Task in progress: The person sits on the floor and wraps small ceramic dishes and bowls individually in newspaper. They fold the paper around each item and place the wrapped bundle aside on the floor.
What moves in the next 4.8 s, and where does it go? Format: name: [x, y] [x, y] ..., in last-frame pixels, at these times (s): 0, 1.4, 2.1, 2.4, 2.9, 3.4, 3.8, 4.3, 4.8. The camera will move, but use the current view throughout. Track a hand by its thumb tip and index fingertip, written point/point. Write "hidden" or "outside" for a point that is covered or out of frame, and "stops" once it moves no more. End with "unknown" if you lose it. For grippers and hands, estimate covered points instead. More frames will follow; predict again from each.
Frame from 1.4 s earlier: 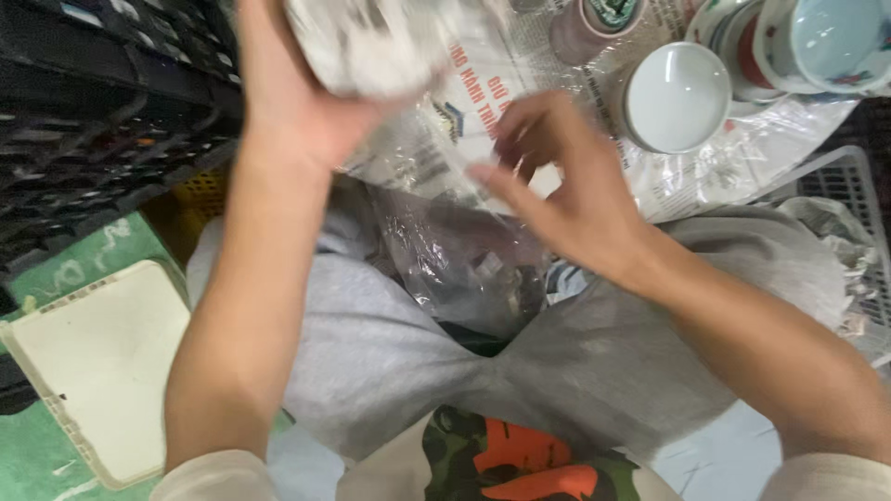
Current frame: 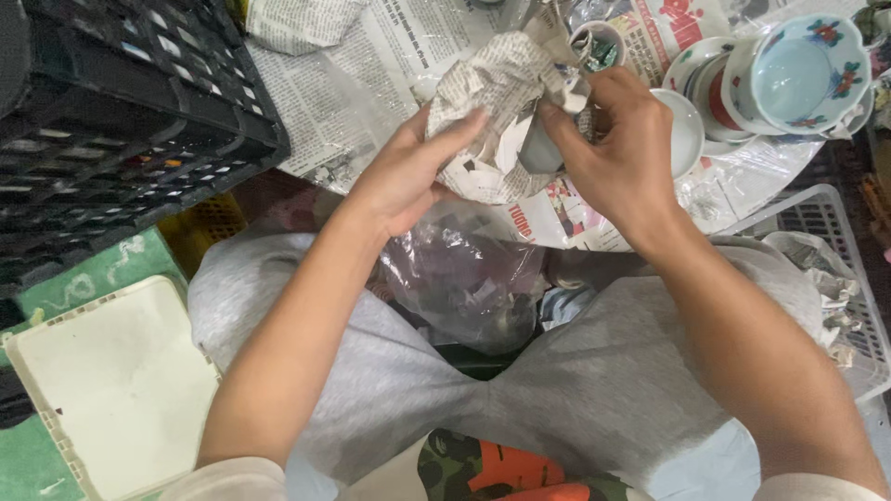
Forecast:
blue-rimmed scalloped bowl: [526, 134] [506, 145] stops
black-print newspaper sheet: [498, 114] [388, 96] [446, 118] [474, 125] [518, 182] [527, 233] [534, 198] [513, 163] [515, 159]
left hand: [482, 115]/[486, 101] [352, 60]/[327, 18] [421, 129]/outside [399, 103]/[392, 45] [422, 199]/[456, 156] [454, 289]/[494, 261] [489, 210]/[521, 184] [483, 127]/[512, 128] [491, 164]/[503, 132]
right hand: [550, 112]/[574, 108] [523, 156]/[565, 73] [532, 154]/[519, 111] [559, 111]/[556, 95] [601, 107]/[600, 111] [566, 199]/[572, 173] [551, 150]/[545, 122] [496, 242]/[487, 196] [519, 174]/[533, 99]

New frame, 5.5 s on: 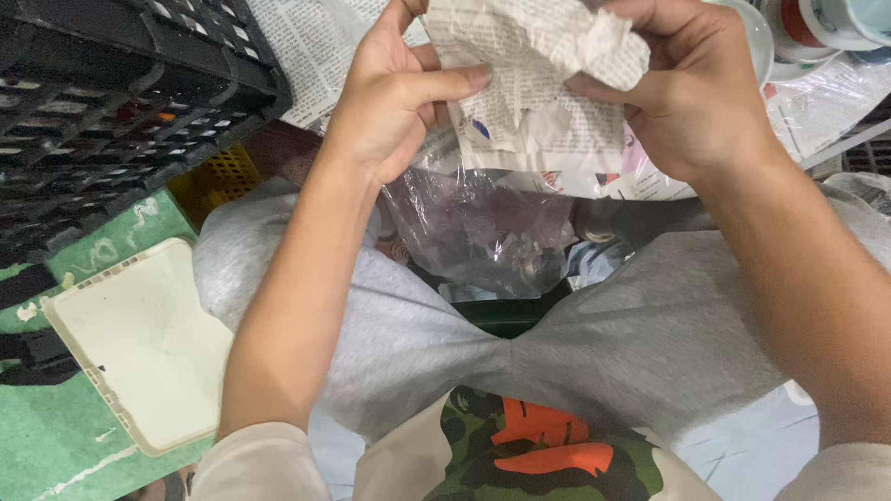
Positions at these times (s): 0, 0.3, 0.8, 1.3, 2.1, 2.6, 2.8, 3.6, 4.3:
black-print newspaper sheet: [536, 81] [542, 112] [571, 166] [536, 113] [532, 82] [533, 88] [531, 91] [528, 80] [503, 89]
left hand: [473, 78]/outside [493, 124]/[532, 56] [520, 194]/[549, 161] [524, 121]/[540, 69] [510, 87]/[494, 15] [504, 77]/[478, 22] [518, 101]/[505, 59] [505, 67]/[498, 50] [488, 77]/[475, 45]
right hand: [582, 75]/[585, 27] [592, 86]/[578, 75] [617, 122]/[578, 66] [521, 144]/[542, 45] [525, 90]/[528, 59] [531, 92]/[528, 60] [544, 107]/[541, 67] [564, 71]/[559, 54] [515, 104]/[515, 83]

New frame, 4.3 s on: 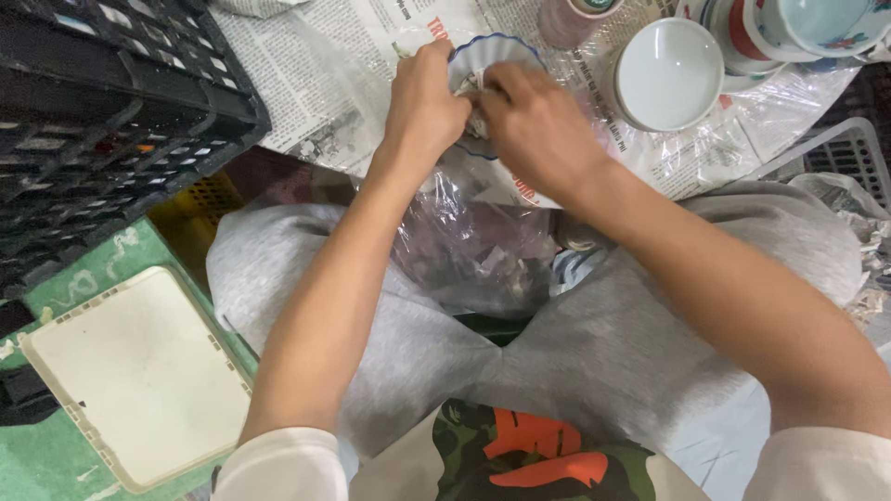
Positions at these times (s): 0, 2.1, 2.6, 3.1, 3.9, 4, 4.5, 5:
blue-rimmed scalloped bowl: [494, 95] hidden hidden outside stops
black-print newspaper sheet: [480, 104] hidden hidden outside stops
newspaper sheet with blue lettering: hidden hidden hidden hidden outside outside outside [484, 133]
left hand: [466, 93]/[452, 63] [418, 57]/[385, 35] [420, 68]/[383, 33] [422, 51]/outside outside outside outside [480, 116]/[459, 107]

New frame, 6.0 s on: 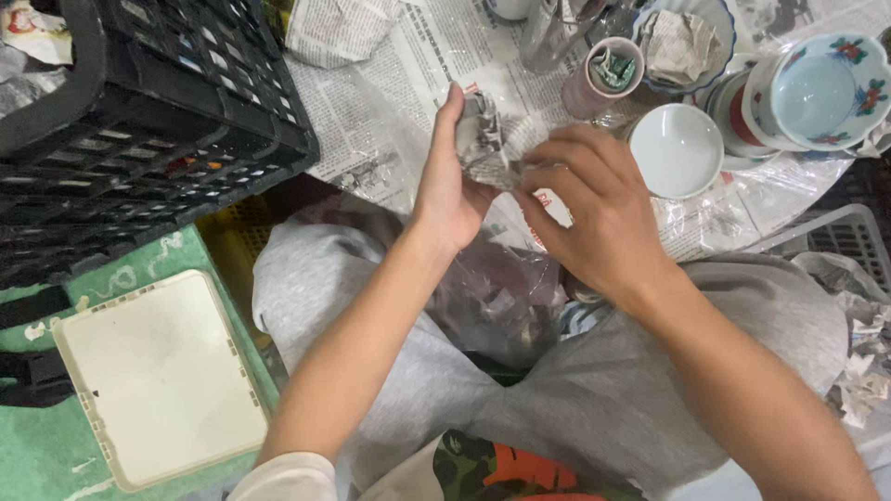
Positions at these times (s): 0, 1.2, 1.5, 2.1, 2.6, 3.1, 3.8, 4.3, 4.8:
newspaper sheet with blue lettering: [483, 139] [495, 148] [515, 167] [517, 198] [518, 222] [515, 217] [519, 203] [517, 186] [516, 177]
left hand: [456, 92]/[500, 106] [462, 91]/[517, 104] [493, 104]/[539, 109] [544, 175]/[552, 157] [558, 227]/[560, 197] [523, 200]/[545, 173] [560, 231]/[557, 176] [542, 185]/[542, 145] [519, 148]/[522, 122]
right hand: [519, 202]/[531, 183] [516, 216]/[525, 201] [549, 174]/[563, 118] [549, 235]/[545, 180] [546, 241]/[546, 213] [571, 194]/[562, 190] [541, 239]/[552, 207] [566, 195]/[574, 177] [577, 232]/[588, 211]

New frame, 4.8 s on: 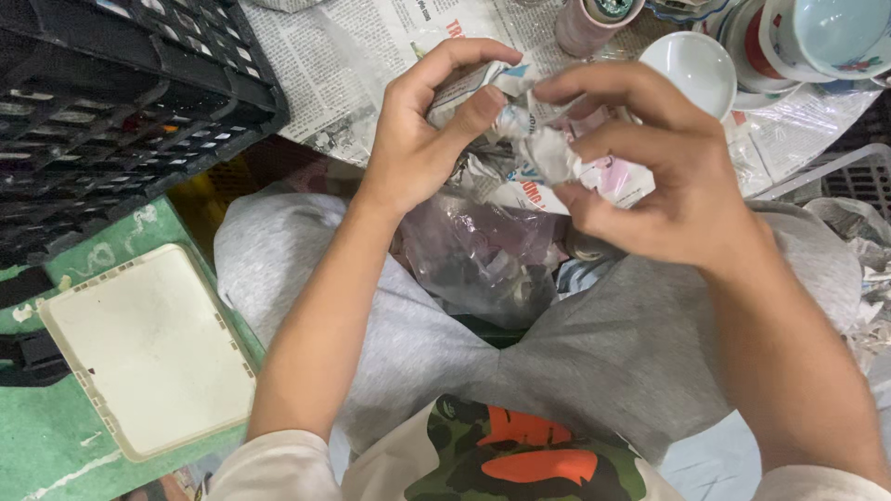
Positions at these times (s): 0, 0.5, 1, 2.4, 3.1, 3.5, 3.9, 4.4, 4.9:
newspaper sheet with blue lettering: [501, 131] [505, 128] [549, 129] [573, 131] [501, 122] [526, 139] [525, 125] [538, 136] [548, 129]
small white cup: hidden hidden hidden hidden [507, 125] [502, 134] [488, 135] hidden hidden
left hand: [502, 97]/[507, 69] [526, 143]/[514, 68] [529, 171]/[522, 67] [512, 116]/[494, 44] [461, 91]/[507, 96] [472, 71]/[519, 74] [465, 73]/[515, 80] [489, 67]/[525, 95] [488, 66]/[538, 75]
right hand: [570, 189]/[581, 165] [546, 175]/[585, 117] [630, 101]/[609, 64] [696, 76]/[666, 96] [541, 149]/[549, 88] [558, 128]/[565, 106] [583, 99]/[589, 76] [584, 99]/[586, 86] [608, 88]/[607, 59]

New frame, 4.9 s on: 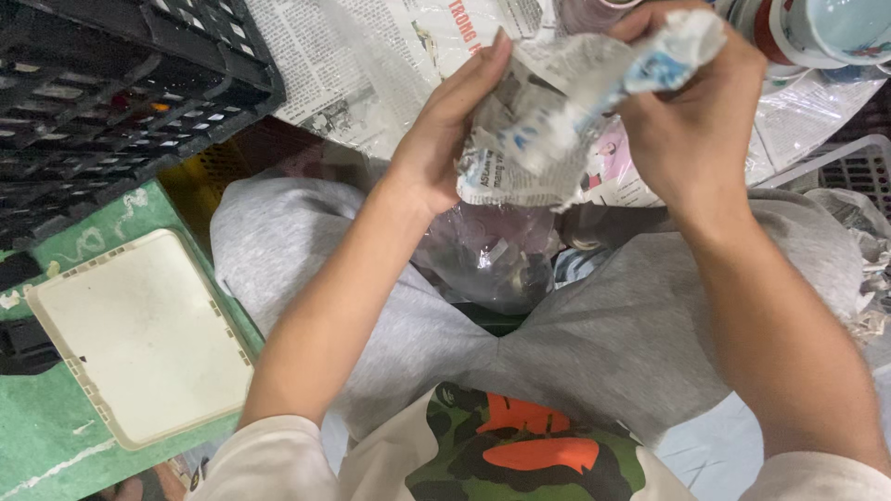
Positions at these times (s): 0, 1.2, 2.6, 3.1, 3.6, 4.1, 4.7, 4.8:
newspaper sheet with blue lettering: [554, 114] [478, 76] [470, 84] [500, 114] [509, 146] [513, 161] [503, 213] [499, 209]
small white cup: hidden [505, 74] [547, 81] stops
left hand: [493, 47]/[544, 58] [443, 100]/[483, 90] [422, 53]/[451, 17] [474, 80]/[498, 30] [492, 119]/[513, 65] [474, 132]/[497, 91] [510, 232]/[524, 156] [517, 221]/[521, 157]
right hand: [618, 72]/[618, 41] [623, 24]/[626, 30] [547, 122]/[544, 92] [547, 119]/[568, 35] [595, 151]/[602, 98] [622, 104]/[619, 72] [561, 139]/[583, 123] [554, 138]/[580, 123]

